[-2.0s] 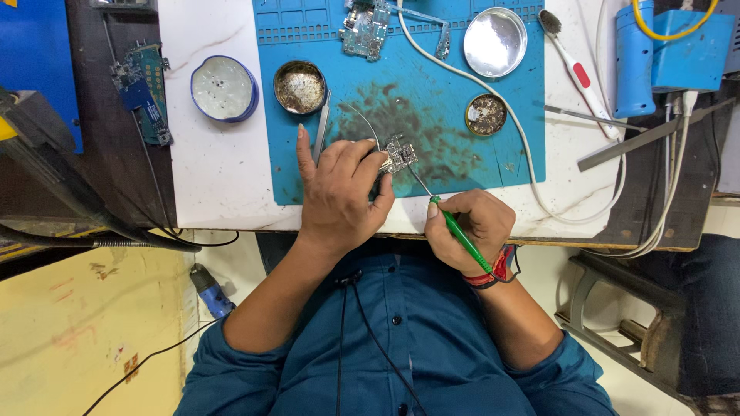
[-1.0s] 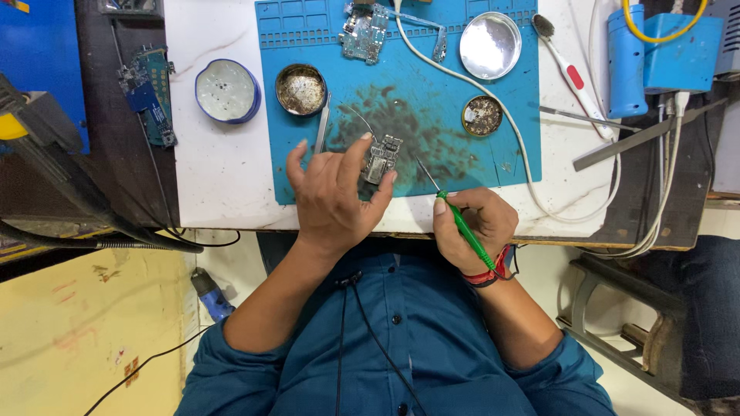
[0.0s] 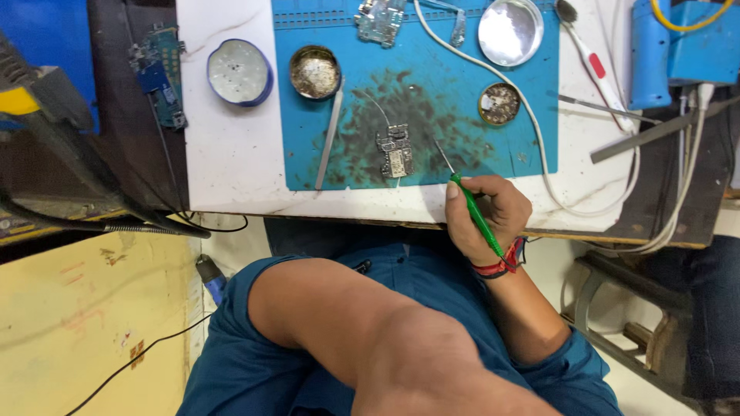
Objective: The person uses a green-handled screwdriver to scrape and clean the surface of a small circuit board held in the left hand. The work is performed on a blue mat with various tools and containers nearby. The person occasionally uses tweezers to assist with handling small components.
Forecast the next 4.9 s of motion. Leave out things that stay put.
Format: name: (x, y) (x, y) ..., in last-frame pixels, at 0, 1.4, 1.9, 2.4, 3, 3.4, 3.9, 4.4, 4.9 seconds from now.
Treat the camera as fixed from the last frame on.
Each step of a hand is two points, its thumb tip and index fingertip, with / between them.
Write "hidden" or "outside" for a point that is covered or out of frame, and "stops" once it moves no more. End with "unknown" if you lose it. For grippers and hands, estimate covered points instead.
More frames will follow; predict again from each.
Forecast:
small black circuit board with wires: (395, 151) (404, 154) (417, 156) stops
left hand: outside (408, 182)/(397, 121) (420, 184)/(408, 126) (422, 185)/(409, 130) stops
right hand: (458, 186)/(468, 181) (457, 193)/(469, 192) (451, 191)/(462, 192) (447, 191)/(457, 190) stops

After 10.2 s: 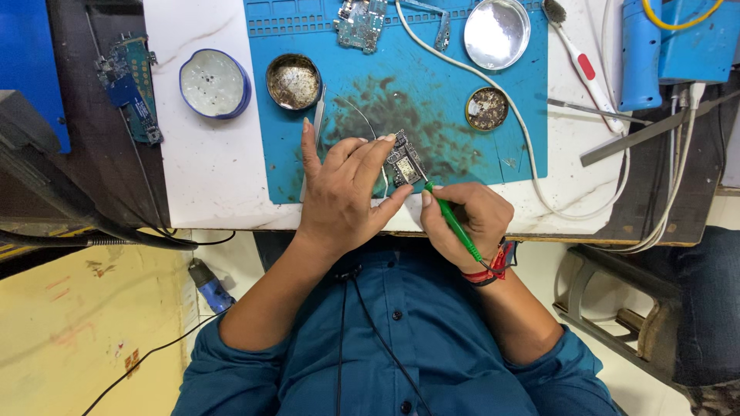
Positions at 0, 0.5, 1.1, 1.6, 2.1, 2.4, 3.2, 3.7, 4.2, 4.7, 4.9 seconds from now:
green-handled screwdriver: (445, 209) (447, 211) (454, 207) (453, 205) (451, 204) (450, 204) (449, 203) (457, 204) (462, 204) (459, 206) (455, 202)
right hand: (427, 193)/(438, 191) (429, 194)/(440, 193) (438, 189)/(447, 187) (435, 188)/(445, 183) (432, 187)/(441, 183) (433, 187)/(441, 183) (431, 188)/(439, 180) (440, 188)/(450, 181) (445, 188)/(457, 180) (440, 191)/(452, 181) (436, 189)/(446, 180)

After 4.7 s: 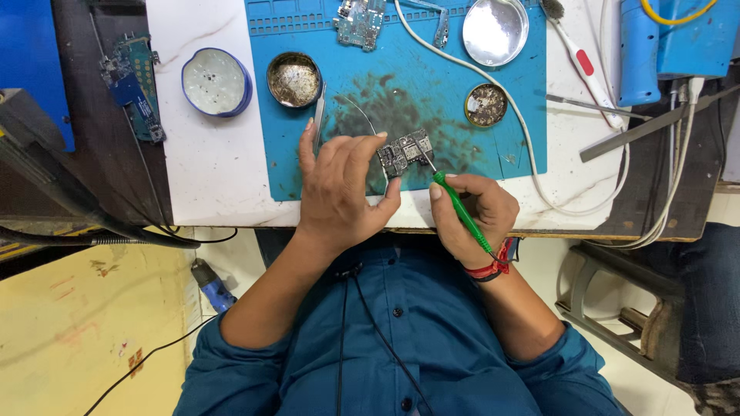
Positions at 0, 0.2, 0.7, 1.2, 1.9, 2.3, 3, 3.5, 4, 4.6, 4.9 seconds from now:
green-handled screwdriver: (457, 201) (453, 197) (446, 201) (440, 197) stops
left hand: (396, 182)/(380, 134) (396, 178)/(382, 133) (393, 181)/(381, 161) stops
right hand: (438, 186)/(450, 176) (434, 185)/(444, 176) (425, 185)/(433, 182) (421, 184)/(429, 181) stops

